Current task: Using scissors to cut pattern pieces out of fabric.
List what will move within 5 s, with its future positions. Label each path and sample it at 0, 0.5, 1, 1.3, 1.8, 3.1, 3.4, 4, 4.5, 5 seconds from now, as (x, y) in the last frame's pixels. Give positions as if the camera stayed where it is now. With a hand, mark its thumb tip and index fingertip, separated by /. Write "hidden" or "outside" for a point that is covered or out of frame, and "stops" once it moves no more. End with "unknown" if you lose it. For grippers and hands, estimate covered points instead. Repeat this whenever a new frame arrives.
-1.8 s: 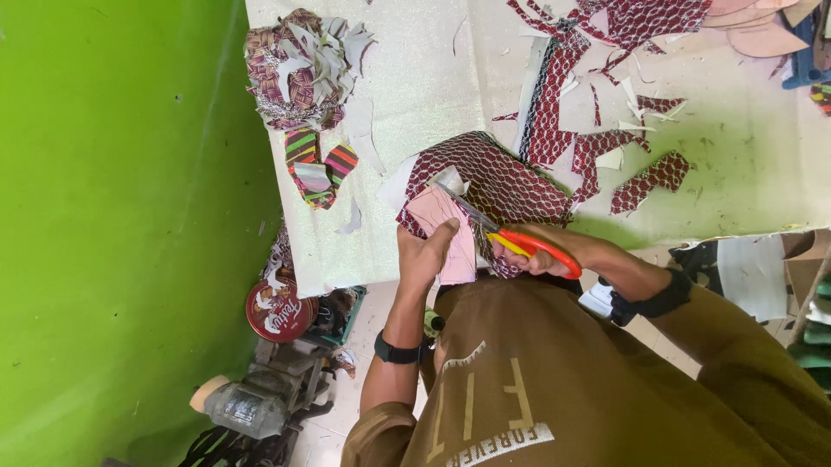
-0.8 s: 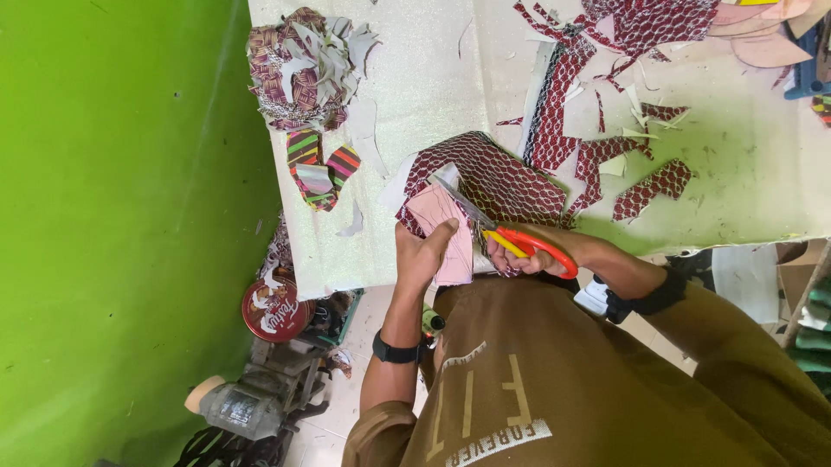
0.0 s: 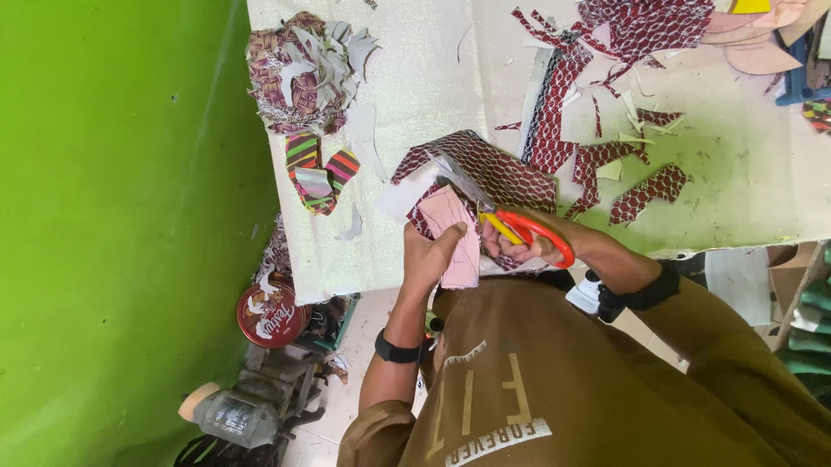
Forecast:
scissors with orange and yellow handles: (496, 214) (562, 173) (659, 171) (711, 176) (680, 210) (701, 212) (759, 191) (748, 188) (747, 193) (736, 199)
pink paper pattern with maroon fabric piece: (449, 233) (473, 205) (579, 158) (631, 153) (627, 190) (630, 202) (642, 185) (633, 180) (638, 188) (638, 197)
maroon patterned fabric sheet: (491, 179) (524, 201) stops
left hand: (460, 227)/(456, 211) (485, 200)/(477, 181) (595, 151)/(593, 142) (666, 149)/(661, 131) (671, 160)/(667, 145) (643, 168)/(652, 141) (596, 143)/(628, 135) (581, 142)/(608, 149) (588, 152)/(616, 159) (585, 163)/(610, 174)
right hand: (530, 249)/(489, 238) (553, 206)/(558, 191) (626, 202)/(644, 185) (653, 205)/(682, 187) (639, 236)/(670, 219) (645, 257)/(665, 225) (684, 229)/(700, 211) (682, 218)/(695, 209) (684, 218)/(700, 206) (668, 231)/(688, 207)

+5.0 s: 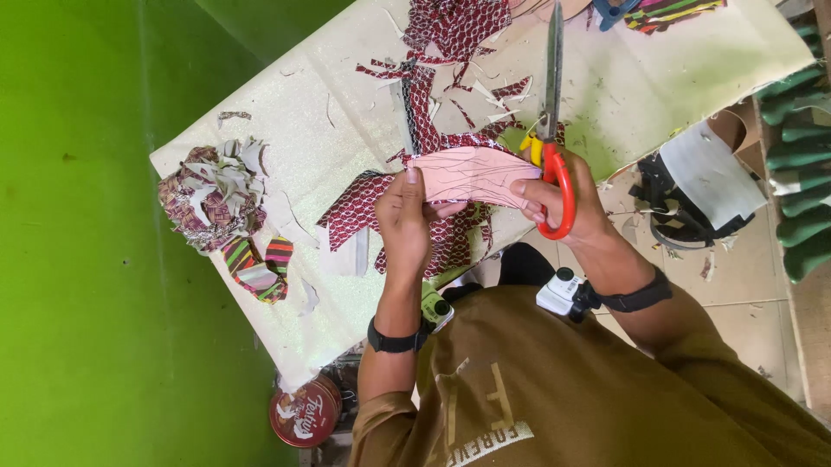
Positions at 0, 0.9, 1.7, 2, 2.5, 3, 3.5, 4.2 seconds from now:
scissors with orange and yellow handles: (549, 137) (565, 142) (527, 141) (518, 145) (513, 144) (508, 148) (496, 155) (502, 149)
pink paper pattern with maroon fabric piece: (474, 174) (487, 182) (467, 188) (461, 189) (459, 187) (454, 188) (444, 191) (447, 185)
left hand: (409, 171)/(442, 167) (441, 202)/(435, 213) (424, 185)/(429, 165) (399, 178)/(424, 168) (402, 180)/(423, 172) (395, 176)/(420, 175) (362, 173)/(409, 179) (369, 176)/(405, 196)
right hand: (517, 187)/(523, 160) (532, 190)/(544, 165) (505, 192)/(515, 164) (500, 190)/(509, 164) (498, 189)/(505, 163) (491, 193)/(498, 167) (483, 200)/(494, 181) (485, 193)/(495, 170)

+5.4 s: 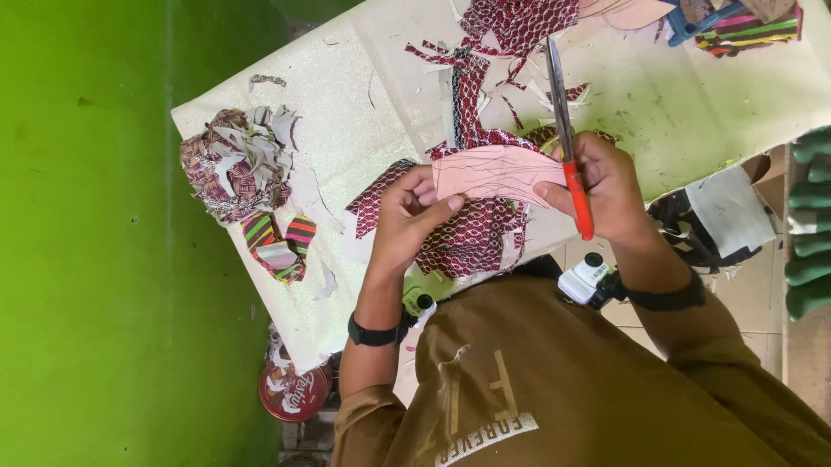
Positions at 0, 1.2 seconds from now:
scissors with orange and yellow handles: (567, 150) (538, 151)
pink paper pattern with maroon fabric piece: (497, 173) (472, 166)
left hand: (459, 200)/(455, 171) (456, 157)/(459, 142)
right hand: (539, 188)/(553, 164) (508, 187)/(517, 161)

